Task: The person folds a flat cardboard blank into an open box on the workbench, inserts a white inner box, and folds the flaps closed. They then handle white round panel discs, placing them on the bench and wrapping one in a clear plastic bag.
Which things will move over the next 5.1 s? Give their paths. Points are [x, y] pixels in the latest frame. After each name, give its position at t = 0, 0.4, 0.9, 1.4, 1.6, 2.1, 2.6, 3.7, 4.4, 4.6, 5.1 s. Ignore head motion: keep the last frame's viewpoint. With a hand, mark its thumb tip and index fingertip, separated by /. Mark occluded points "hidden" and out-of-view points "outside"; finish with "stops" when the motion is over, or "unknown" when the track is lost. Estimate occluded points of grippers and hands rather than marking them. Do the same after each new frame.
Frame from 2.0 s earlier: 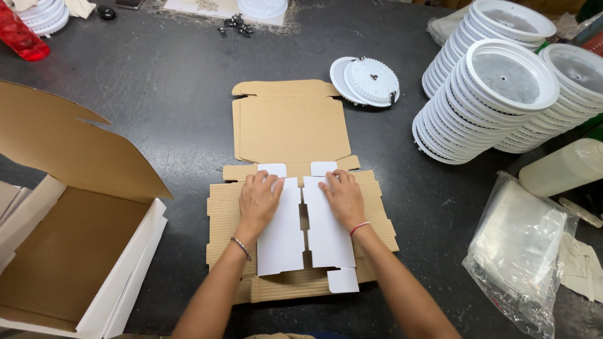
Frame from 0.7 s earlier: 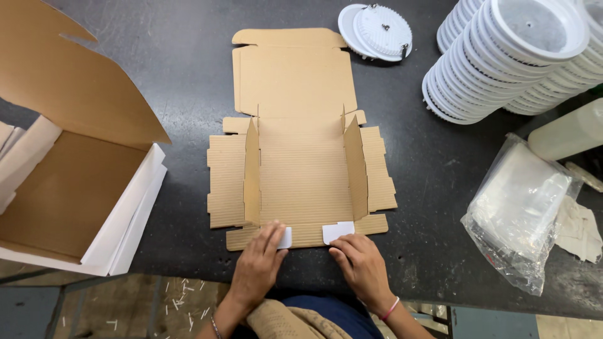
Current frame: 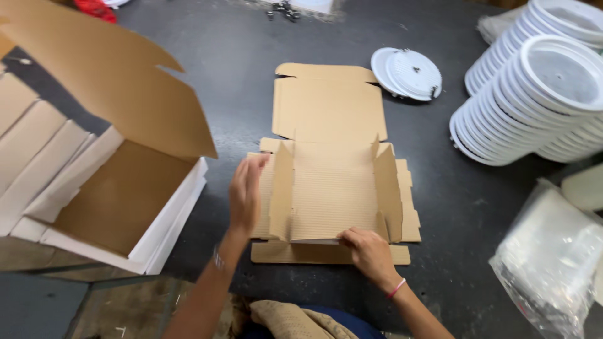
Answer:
white and brown cardboard box: [333, 186] [334, 185] [334, 191] [343, 191] [344, 191] [347, 190] [341, 185] [356, 176] [339, 198] [339, 197] [327, 181]
left hand: [256, 168]/[266, 162] [281, 123]/[297, 131] [276, 146]/[284, 148] [302, 167]/[290, 159] [305, 168]/[292, 161] [318, 173]/[290, 159] [297, 178]/[279, 157] [334, 216]/[327, 212] [324, 235]/[318, 208] [305, 244]/[313, 242] [331, 239]/[315, 218]
right hand: [348, 243]/[341, 239] [349, 244]/[343, 239] [350, 246]/[344, 242] [332, 253]/[307, 234] [331, 253]/[310, 236] [332, 254]/[323, 243] [304, 244]/[316, 218] [355, 230]/[357, 224] [403, 212]/[385, 192] [418, 212]/[401, 203] [380, 226]/[368, 212]

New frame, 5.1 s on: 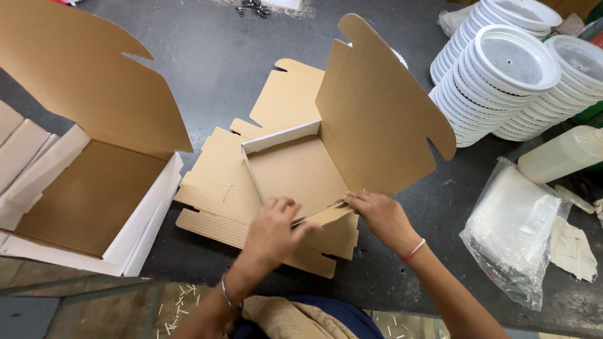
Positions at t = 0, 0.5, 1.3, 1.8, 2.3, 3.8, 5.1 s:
white and brown cardboard box: [306, 171] [303, 172] [301, 168] [299, 166] [276, 182] [89, 181] [89, 181]
white and brown cardboard box: [234, 184] [234, 184] [234, 184] [234, 184] [234, 184] [313, 193] [317, 189]
left hand: [313, 225]/[297, 207] [303, 225]/[302, 224] [310, 217]/[305, 204] [321, 208]/[302, 212] [292, 249]/[293, 229] [213, 198]/[203, 185] [328, 249]/[313, 214]
right hand: [360, 210]/[348, 197] [352, 204]/[339, 202] [328, 220]/[327, 192] [322, 208]/[331, 199] [318, 253]/[312, 245] [427, 220]/[421, 210] [316, 251]/[332, 224]

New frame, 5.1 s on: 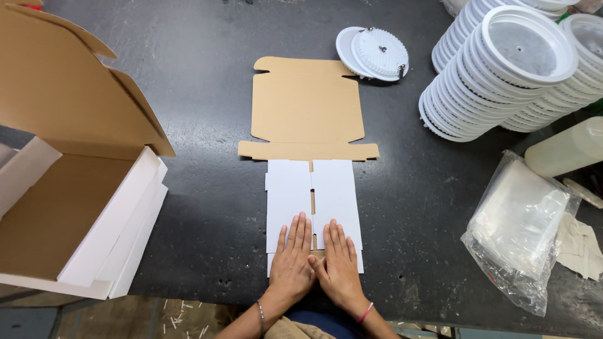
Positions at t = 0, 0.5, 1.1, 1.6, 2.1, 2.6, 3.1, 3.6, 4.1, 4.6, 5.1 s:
white and brown cardboard box: [311, 193] [308, 183] [315, 196] [312, 203] [311, 200] [312, 207] [311, 208] [317, 196] [316, 199] [325, 192] [328, 186]
left hand: [324, 256]/[307, 219] [261, 149]/[268, 157] [287, 177]/[285, 160] [263, 148]/[267, 162] [218, 175]/[234, 171] [289, 302]/[284, 278] [280, 266]/[281, 246] [229, 159]/[243, 153] [246, 144]/[267, 149] [261, 161]/[259, 147] [282, 169]/[273, 155]
right hand: [311, 257]/[328, 227] [371, 158]/[361, 161] [343, 175]/[350, 157] [362, 156]/[353, 168] [408, 181]/[380, 186] [344, 291]/[342, 287] [319, 305]/[321, 279] [331, 255]/[325, 253] [332, 257]/[327, 254] [348, 248]/[335, 245] [322, 248]/[295, 230]

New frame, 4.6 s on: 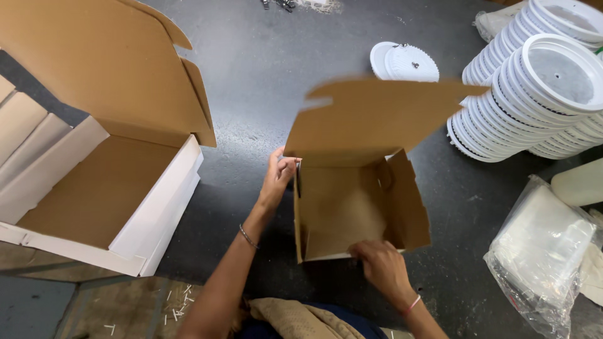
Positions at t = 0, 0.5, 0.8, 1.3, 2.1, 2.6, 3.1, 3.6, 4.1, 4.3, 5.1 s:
white and brown cardboard box: [347, 200] [350, 193] [350, 195] [354, 195] [354, 184] [355, 183] [357, 185] [352, 167] [349, 162] stops
left hand: [290, 162]/[288, 149] [308, 172]/[299, 158] [312, 171]/[302, 157] [325, 175]/[296, 154] [338, 247]/[334, 233] [350, 232]/[334, 221] [305, 184]/[297, 161] [358, 232]/[342, 199] [341, 207]/[335, 199] [341, 199]/[336, 181] [361, 208]/[341, 200]
right hand: [366, 257]/[354, 252] [342, 254]/[316, 233] [338, 253]/[316, 232] [337, 259]/[328, 244] [371, 243]/[362, 228] [345, 233]/[362, 233] [339, 238]/[345, 223] [398, 218]/[389, 202] [386, 210]/[376, 203] [386, 195]/[376, 187] [355, 209]/[367, 199]

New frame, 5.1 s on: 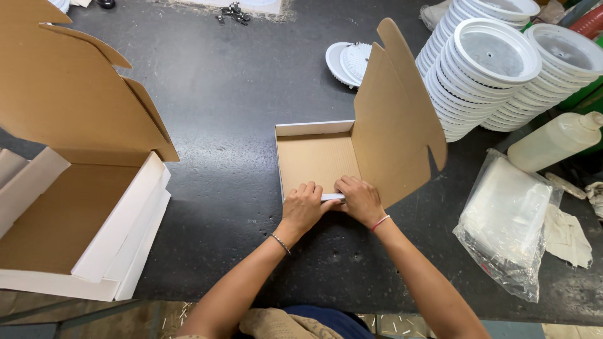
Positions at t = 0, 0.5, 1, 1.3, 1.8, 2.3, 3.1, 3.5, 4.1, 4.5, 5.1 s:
white and brown cardboard box: [318, 160] [315, 162] [296, 157] [295, 142] [276, 149] [251, 159] [253, 203] [229, 158] [223, 146] stops
white round panel light with clips: [356, 62] [356, 62] [356, 62] [356, 62] [356, 62] [356, 62] [356, 62] [356, 62] [356, 62] [356, 62] [384, 60]
left hand: [336, 202]/[316, 197] [330, 195]/[316, 203] [304, 201]/[311, 200] [308, 180]/[317, 180] [289, 193]/[300, 188] [269, 204]/[278, 197] [261, 259]/[275, 244] [223, 203]/[231, 200] [299, 199]/[299, 179] [342, 158]/[338, 139] [352, 75]/[328, 76]
right hand: [331, 204]/[340, 192] [332, 204]/[343, 187] [342, 277]/[347, 274] [360, 292]/[373, 289] [327, 285]/[329, 248] [359, 306]/[367, 306] [348, 287]/[358, 289] [396, 285]/[398, 286] [471, 238]/[481, 227] [475, 229]/[465, 225] [456, 232]/[457, 226]

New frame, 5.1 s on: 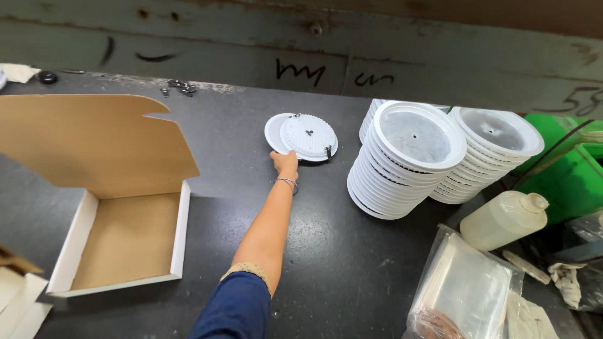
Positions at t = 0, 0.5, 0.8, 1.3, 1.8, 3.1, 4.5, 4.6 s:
white round panel light with clips: [309, 137] [300, 176] [285, 258] [301, 266] [355, 255] [351, 261] [346, 255] [345, 256]
white round panel light with clips: [277, 134] [263, 169] [241, 243] [259, 279] [262, 279] [241, 294] [234, 296] [234, 296]
left hand: [295, 143]/[272, 144] [279, 191]/[277, 185] [254, 274]/[246, 264] [242, 298]/[243, 292] [225, 284]/[222, 276] [210, 297]/[210, 280] [308, 267]/[310, 258] [312, 268]/[309, 259]
right hand: [419, 316]/[419, 308] outside [297, 333]/[298, 299] [325, 301]/[331, 273] [391, 270]/[387, 268] [266, 292]/[290, 263] [316, 270]/[312, 240] [323, 254]/[323, 226]

